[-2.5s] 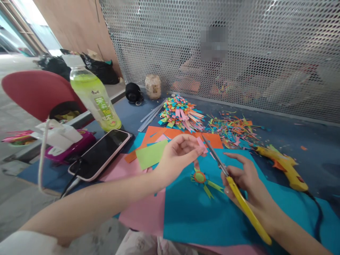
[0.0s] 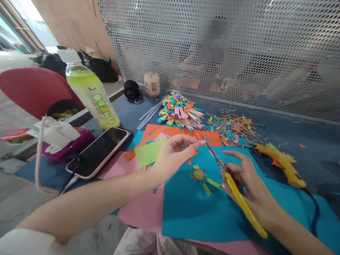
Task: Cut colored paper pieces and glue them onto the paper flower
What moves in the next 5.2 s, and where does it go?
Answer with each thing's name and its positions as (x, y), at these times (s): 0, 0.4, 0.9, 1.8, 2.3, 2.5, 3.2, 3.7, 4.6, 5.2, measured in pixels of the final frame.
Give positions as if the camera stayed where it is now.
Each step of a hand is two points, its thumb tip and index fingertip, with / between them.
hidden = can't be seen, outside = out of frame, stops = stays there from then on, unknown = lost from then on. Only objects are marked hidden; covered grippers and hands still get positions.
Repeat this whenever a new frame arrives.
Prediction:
yellow-handled scissors: (226, 172) (225, 172) (226, 172) (226, 172) (226, 174) (226, 174) (226, 174) (225, 173) (224, 173) (227, 163)
small pink paper strip: (201, 142) (202, 142) (203, 144) (202, 143) (202, 144) (202, 144) (202, 146) (202, 145) (203, 145) (205, 150)
left hand: (201, 144)/(198, 146) (202, 144)/(200, 146) (199, 142)/(200, 138) (198, 143)/(199, 135) (198, 143)/(196, 132) (199, 143)/(196, 132) (200, 144)/(196, 134) (200, 143)/(195, 135) (201, 145)/(193, 136) (204, 148)/(197, 139)

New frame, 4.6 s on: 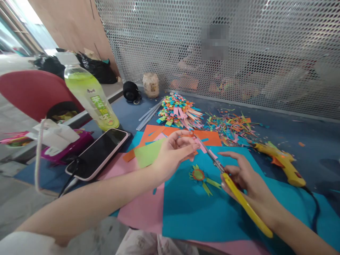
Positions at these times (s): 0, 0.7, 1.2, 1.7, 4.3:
yellow-handled scissors: (224, 172) (227, 162) (226, 157) (225, 152) (225, 152)
small pink paper strip: (201, 145) (204, 150) (187, 151) (188, 148) (188, 148)
pink paper sheet: (121, 167) (121, 167) (121, 167) (121, 167) (165, 181)
left hand: (200, 145)/(192, 136) (203, 148)/(196, 139) (186, 145)/(189, 142) (179, 140)/(185, 133) (144, 156)/(142, 155)
right hand: (218, 179)/(219, 156) (221, 168)/(225, 150) unknown

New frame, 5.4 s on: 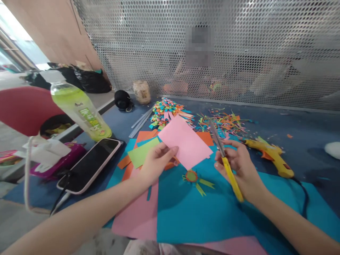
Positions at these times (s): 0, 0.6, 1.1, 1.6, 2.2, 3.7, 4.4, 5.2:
yellow-handled scissors: (224, 156) (231, 159) (228, 167) (224, 171) (222, 177) (226, 173) (229, 168) (231, 170)
pink paper sheet: (184, 142) (200, 171) (204, 186) (204, 192) (201, 192) (211, 201) (206, 192) (202, 191)
left hand: (181, 148)/(180, 149) (189, 169)/(188, 174) (189, 176)/(199, 172) (194, 181)/(207, 178) (190, 172)/(197, 156) (197, 183)/(204, 174) (189, 175)/(201, 165) (191, 178)/(201, 169)
right hand: (213, 163)/(223, 145) (216, 164)/(223, 148) (213, 172)/(218, 153) (210, 177)/(212, 154) (208, 181)/(212, 154) (208, 180)/(213, 156) (208, 174)/(216, 155) (209, 180)/(217, 157)

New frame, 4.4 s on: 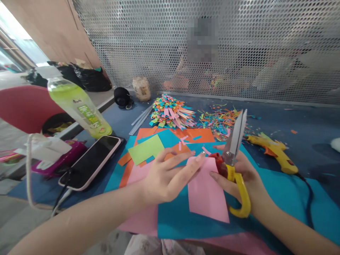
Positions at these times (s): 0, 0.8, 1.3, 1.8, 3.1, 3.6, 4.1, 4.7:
yellow-handled scissors: (231, 164) (233, 165) (235, 163) (229, 164) (227, 176) (229, 170) (226, 172) (227, 175)
pink paper sheet: (207, 188) (203, 187) (204, 182) (204, 187) (200, 187) (203, 186) (205, 185) (203, 187)
left hand: (189, 171)/(202, 160) (192, 174)/(201, 165) (193, 170)/(199, 165) (193, 172)/(197, 148) (194, 174)/(203, 169) (195, 170)/(207, 155) (195, 170)/(196, 146) (194, 175)/(204, 160)
right hand: (209, 171)/(217, 151) (210, 176)/(218, 153) (210, 173)/(219, 151) (210, 174)/(215, 152) (209, 179)/(215, 157) (209, 176)/(216, 154) (208, 180)/(216, 152) (208, 183)/(216, 155)

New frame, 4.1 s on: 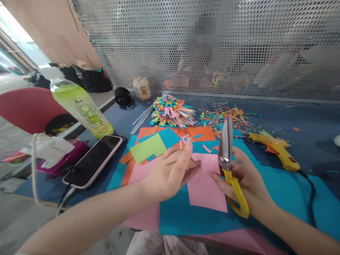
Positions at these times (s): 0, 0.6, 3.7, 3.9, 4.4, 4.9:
yellow-handled scissors: (227, 169) (227, 172) (232, 170) (231, 167) (231, 162) (248, 151)
pink paper sheet: (206, 182) (204, 184) (200, 179) (200, 178) (199, 175) (215, 159)
left hand: (196, 168)/(196, 143) (194, 173)/(204, 157) (192, 176)/(196, 176) (191, 173)/(195, 171) (188, 161)/(186, 148) (174, 136)/(180, 133)
right hand: (208, 177)/(216, 149) (209, 180)/(217, 152) (209, 173)/(217, 158) (208, 173)/(216, 156) (210, 170)/(218, 152) unknown

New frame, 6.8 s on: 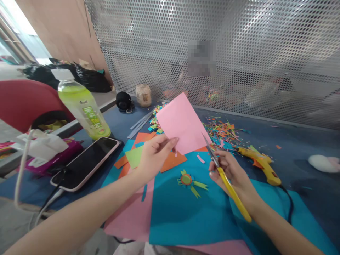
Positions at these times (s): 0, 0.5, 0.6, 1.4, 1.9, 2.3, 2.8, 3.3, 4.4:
pink paper sheet: (183, 124) (183, 124) (183, 124) (183, 124) (183, 125) (183, 126) (181, 126) (183, 129) (186, 132)
left hand: (178, 139)/(178, 146) (177, 139)/(178, 146) (177, 139)/(178, 146) (177, 139)/(177, 145) (176, 139)/(177, 145) (177, 139)/(176, 147) (176, 139)/(176, 146) (178, 140)/(176, 152) (182, 144)/(179, 154)

